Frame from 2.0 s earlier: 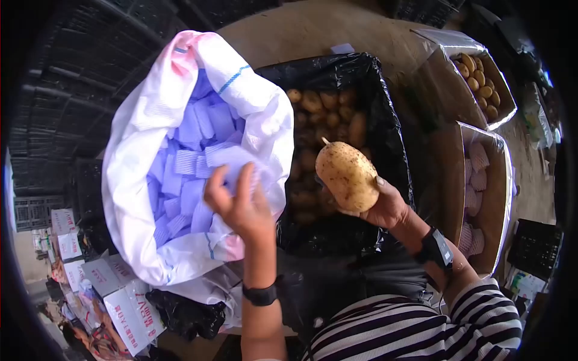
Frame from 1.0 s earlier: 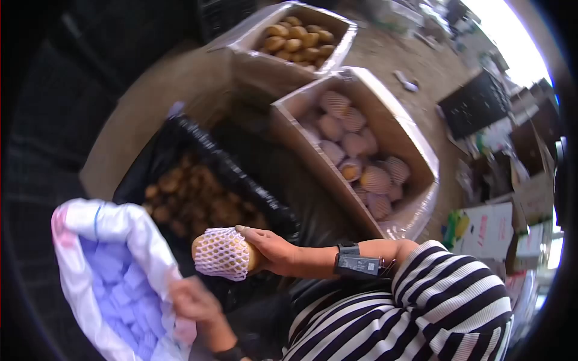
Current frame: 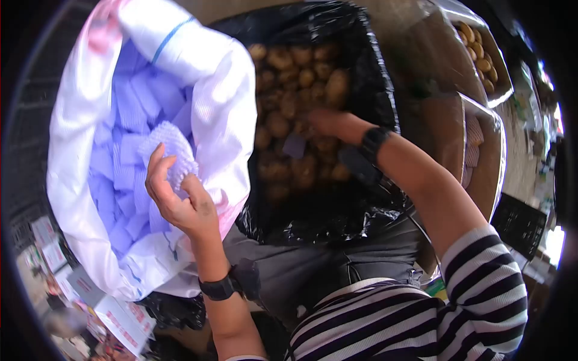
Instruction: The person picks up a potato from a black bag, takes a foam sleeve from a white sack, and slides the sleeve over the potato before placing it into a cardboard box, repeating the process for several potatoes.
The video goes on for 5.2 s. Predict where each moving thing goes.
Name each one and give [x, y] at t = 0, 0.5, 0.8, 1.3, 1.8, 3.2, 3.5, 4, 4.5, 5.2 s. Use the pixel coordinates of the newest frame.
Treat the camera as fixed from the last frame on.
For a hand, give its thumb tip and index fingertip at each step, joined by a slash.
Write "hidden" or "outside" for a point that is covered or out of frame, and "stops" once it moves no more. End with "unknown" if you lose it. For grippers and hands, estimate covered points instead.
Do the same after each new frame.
potato: hidden hidden [356, 224] [335, 220] [484, 186] hidden [463, 140] stops
purple foam sleeve: [170, 155] [171, 207] [276, 184] [319, 190] [486, 190] hidden [464, 132] stops
potato: hidden hidden hidden hidden hidden [328, 202] [366, 209] hidden hidden hidden
purple foam sleeve: hidden hidden hidden hidden hidden [272, 166] [361, 191] hidden hidden hidden
purple foam sleeve: [294, 145] [294, 145] [294, 145] [294, 145] [294, 145] [294, 145] [294, 145] [284, 156] [268, 173] [262, 194]
left hand: [179, 178]/[171, 159] [177, 222]/[163, 209] [283, 208]/[284, 196] [309, 211]/[302, 201] [153, 188]/[143, 183] [277, 186]/[280, 168] [343, 206]/[340, 196] [281, 156]/[289, 146] [253, 173]/[259, 164] [267, 214]/[264, 199]
right hand: [304, 131]/[297, 116] [335, 159]/[323, 145] [386, 231]/[346, 220] [345, 231]/[329, 205] [499, 208]/[494, 189] [365, 208]/[312, 183] [368, 227]/[358, 197] [459, 227]/[460, 213] [301, 151]/[305, 143] [326, 178]/[326, 152]

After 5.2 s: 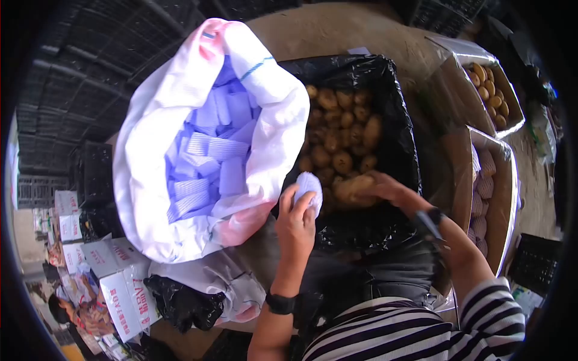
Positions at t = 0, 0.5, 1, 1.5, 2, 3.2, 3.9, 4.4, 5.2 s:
potato: [356, 190] [367, 214] [471, 225] [509, 176] [487, 169] stops
purple foam sleeve: [308, 191] [338, 193] [473, 230] [511, 172] [487, 161] stops
purple foam sleeve: hidden hidden hidden hidden [286, 171] [375, 200] hidden hidden hidden
potato: hidden hidden hidden hidden hidden hidden hidden [341, 161] [361, 205]
purple foam sleeve: hidden hidden hidden hidden hidden hidden [240, 141] [242, 137] [358, 201]
left hand: [309, 208]/[310, 194] [338, 191]/[340, 189] [221, 178]/[222, 158] [218, 184]/[217, 171] [292, 179]/[293, 165] [384, 217]/[380, 207] [248, 140]/[237, 133] [243, 151]/[238, 133] [360, 222]/[356, 212]
right hand: [357, 195]/[359, 177] [390, 229]/[359, 206] [486, 234]/[485, 219] [514, 185]/[514, 178] [433, 158]/[430, 146] [383, 212]/[375, 205] [472, 169]/[471, 165] [335, 164]/[339, 151] [365, 218]/[357, 204]

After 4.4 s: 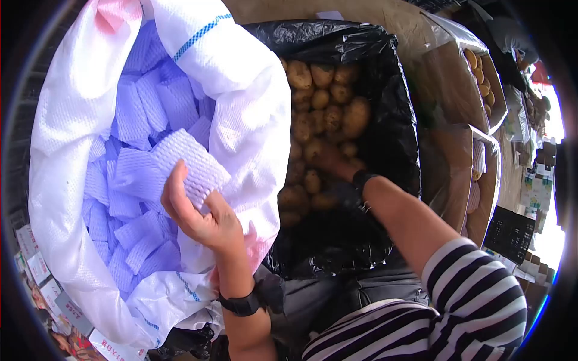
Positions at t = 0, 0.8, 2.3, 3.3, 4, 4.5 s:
potato: [315, 152] [371, 239] hidden hidden hidden hidden
purple foam sleeve: [191, 166] [373, 242] hidden hidden hidden hidden
potato: hidden hidden hidden hidden [319, 167] [387, 264]
purple foam sleeve: hidden hidden hidden [162, 154] [165, 171] [378, 246]
left hand: [196, 188]/[183, 164] [379, 273]/[374, 261] [265, 198]/[264, 180] [163, 171]/[155, 160] [181, 182]/[168, 161] [370, 250]/[361, 241]
right hand: [309, 156]/[313, 139] [378, 257]/[362, 234] [383, 228]/[332, 204] [476, 207]/[474, 201] [332, 167]/[306, 168] [396, 284]/[376, 244]

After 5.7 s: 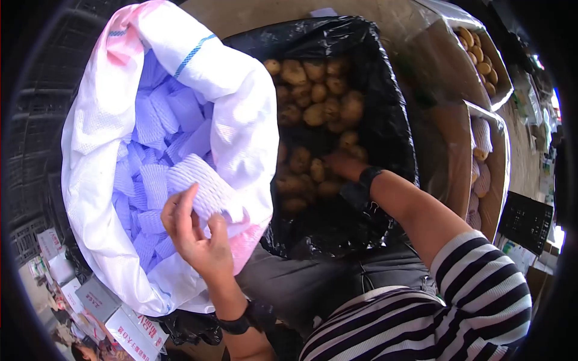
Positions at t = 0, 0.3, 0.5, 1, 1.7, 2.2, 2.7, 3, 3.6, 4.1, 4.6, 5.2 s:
potato: hidden [334, 175] [346, 223] [436, 218] hidden hidden hidden hidden hidden hidden hidden hidden
purple foam sleeve: [202, 188] [222, 192] [293, 195] [424, 218] hidden hidden hidden [458, 240] stops
potato: hidden hidden hidden hidden [381, 192] [330, 185] [333, 268] [378, 229] hidden hidden hidden hidden
purple foam sleeve: hidden hidden hidden hidden hidden [188, 196] [298, 193] [344, 210] [468, 237] hidden hidden [469, 237]
potato: hidden hidden hidden hidden hidden hidden hidden hidden hidden hidden [356, 222] [450, 209]
purple foam sleeve: hidden hidden hidden hidden hidden hidden hidden hidden hidden [207, 167] [306, 178] [447, 204]
left hand: [215, 208]/[191, 186] [235, 192]/[226, 182] [313, 205]/[314, 193] [227, 170]/[195, 155] [173, 160]/[152, 158] [190, 194]/[172, 179] [307, 215]/[306, 210] [324, 239]/[315, 228] [161, 195]/[147, 189] [215, 183]/[207, 164] [313, 191]/[314, 181] [182, 158]/[166, 146]
right hand: [328, 173]/[324, 158] [343, 172]/[331, 168] [397, 211]/[336, 200] [440, 235]/[437, 197] [420, 187]/[414, 174] [330, 186]/[328, 178] [364, 258]/[314, 232] [373, 225]/[363, 217] [478, 233]/[479, 218] [288, 196]/[284, 179] [389, 229]/[335, 213] [468, 199]/[458, 186]

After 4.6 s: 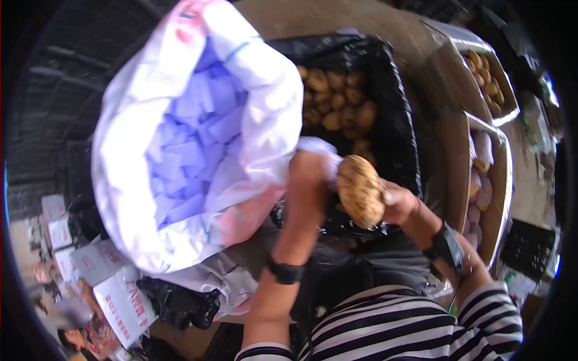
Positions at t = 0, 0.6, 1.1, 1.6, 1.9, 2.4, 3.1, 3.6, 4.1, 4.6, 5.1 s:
potato: [359, 190] [447, 201] [488, 245] hidden hidden hidden hidden hidden hidden hidden hidden
purple foam sleeve: [320, 155] [444, 195] [488, 244] hidden hidden hidden hidden hidden hidden hidden hidden
potato: hidden hidden hidden hidden hidden hidden [342, 176] [364, 188] [496, 220] hidden hidden
purple foam sleeve: hidden hidden hidden [231, 131] [232, 126] [230, 124] [261, 147] [359, 185] [496, 221] hidden hidden
left hand: [325, 167]/[326, 159] [214, 132]/[201, 120] [187, 138]/[181, 128] [222, 154]/[220, 138] [224, 150]/[225, 136] [223, 151]/[223, 132] [273, 152]/[268, 139] [296, 185]/[287, 180] [170, 158]/[168, 152] [260, 147]/[265, 129] [248, 141]/[255, 126]
right hand: [387, 194]/[342, 185] [464, 191]/[454, 180] [487, 245]/[493, 234] [305, 200]/[304, 193] [306, 191]/[309, 184] [333, 167]/[325, 157] [364, 175]/[332, 175] [371, 186]/[359, 179] [494, 233]/[505, 217] [344, 168]/[339, 158] [310, 186]/[308, 179]

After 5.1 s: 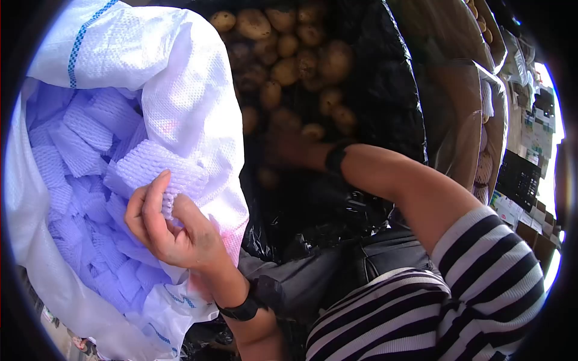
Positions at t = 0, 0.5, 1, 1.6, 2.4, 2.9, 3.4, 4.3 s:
potato: hidden hidden [362, 235] [501, 185] hidden hidden hidden hidden
purple foam sleeve: [161, 175] [147, 177] [301, 186] [499, 182] hidden hidden hidden hidden
potato: hidden hidden hidden hidden hidden hidden [360, 251] [471, 150]
purple foam sleeve: hidden hidden hidden hidden [130, 183] [140, 193] [282, 190] [473, 143]
left hand: [168, 199]/[164, 172] [160, 196]/[143, 173] [325, 201]/[315, 184] [161, 212]/[138, 187] [135, 198]/[113, 180] [135, 203]/[118, 180] [297, 205]/[290, 195] [136, 237]/[129, 220]
right hand: [276, 165]/[270, 155] [293, 111]/[286, 94] [412, 235]/[328, 209] [485, 195]/[507, 177] [328, 128]/[326, 113] [325, 109]/[321, 97] [403, 277]/[325, 228] [471, 160]/[476, 151]

